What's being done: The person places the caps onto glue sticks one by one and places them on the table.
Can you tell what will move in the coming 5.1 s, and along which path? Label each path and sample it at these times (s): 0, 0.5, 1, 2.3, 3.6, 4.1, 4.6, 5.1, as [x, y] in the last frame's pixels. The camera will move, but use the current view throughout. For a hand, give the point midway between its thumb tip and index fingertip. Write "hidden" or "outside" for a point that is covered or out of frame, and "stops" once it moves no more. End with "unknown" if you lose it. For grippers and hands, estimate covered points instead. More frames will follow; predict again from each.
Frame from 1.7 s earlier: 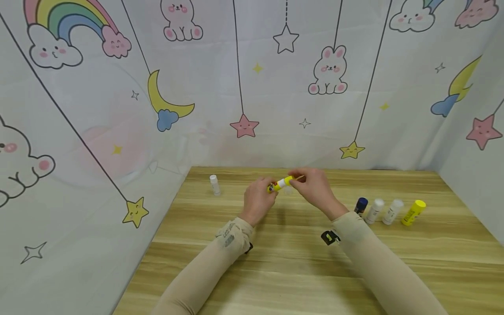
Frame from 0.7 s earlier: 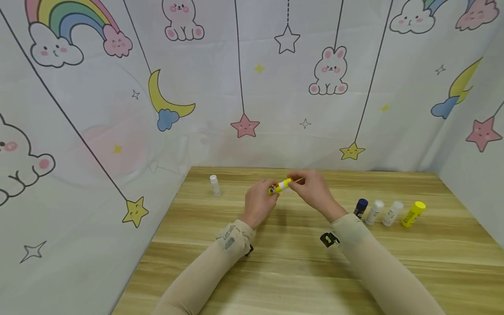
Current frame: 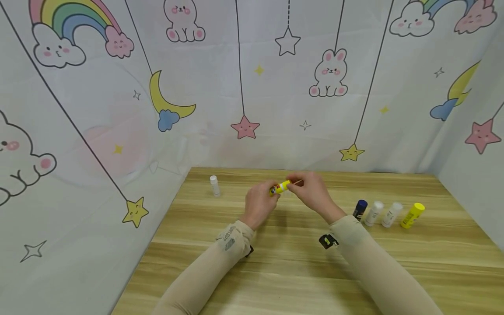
small yellow glue stick: [278, 189] [278, 190] [279, 193] [292, 211] [325, 218] [338, 217] [344, 218] [344, 218]
yellow glue stick cap: [286, 184] [285, 185] [284, 187] [299, 198] [326, 204] [338, 204] [343, 204] [344, 205]
left hand: [275, 190] [275, 192] [276, 193] [263, 182] [222, 173] [218, 174] [216, 173] [213, 175]
right hand: [282, 182] [281, 183] [280, 184] [286, 198] [315, 207] [327, 206] [332, 205] [334, 205]

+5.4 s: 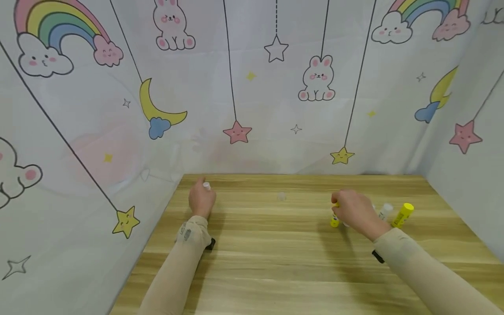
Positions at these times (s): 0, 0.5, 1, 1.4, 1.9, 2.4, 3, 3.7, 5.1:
small white glue stick: [207, 187] [207, 188] [209, 189] [213, 186] [219, 183] [225, 183] [230, 183] [231, 185] [258, 188]
left hand: [205, 184] [206, 191] [208, 191] [210, 188] [216, 185] [221, 185] [227, 186] [229, 188] [254, 190]
right hand: [327, 206] [320, 197] [306, 196] [296, 198] [290, 198] [285, 198] [279, 194] [275, 196] [281, 191]

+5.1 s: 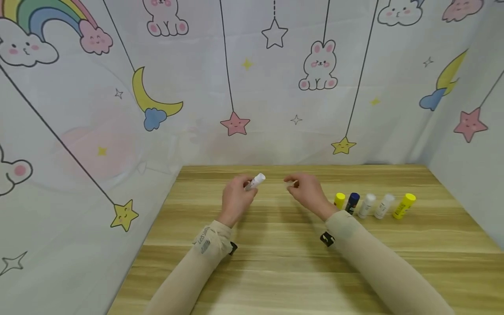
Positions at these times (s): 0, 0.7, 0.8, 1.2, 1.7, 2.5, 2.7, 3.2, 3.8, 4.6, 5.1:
small white glue stick: [256, 182] [264, 184] [265, 185] [265, 185] [266, 187] [266, 189] [266, 189] [266, 190] stops
clear glue stick cap: [289, 186] [290, 183] [289, 183] [289, 182] [289, 182] [285, 183] [285, 183] [279, 185] [279, 186] [278, 188] [277, 189]
left hand: [252, 183] [261, 186] [261, 186] [261, 187] [261, 189] [261, 191] [261, 191] [262, 193] stops

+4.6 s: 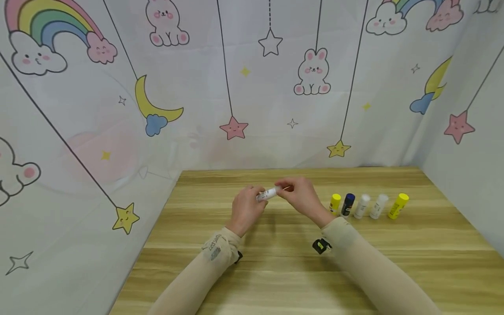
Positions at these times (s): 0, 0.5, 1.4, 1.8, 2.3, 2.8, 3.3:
small white glue stick: [267, 194] [267, 195] [269, 194] [276, 195] [284, 202] [302, 208] [317, 209]
clear glue stick cap: [276, 190] [275, 191] [274, 191] [280, 191] [290, 194] [307, 197] hidden
left hand: [262, 196] [263, 198] [266, 197] [273, 198] [272, 195] stops
right hand: [271, 187] [270, 189] [270, 189] [275, 189] [282, 194] [297, 198] [310, 197]

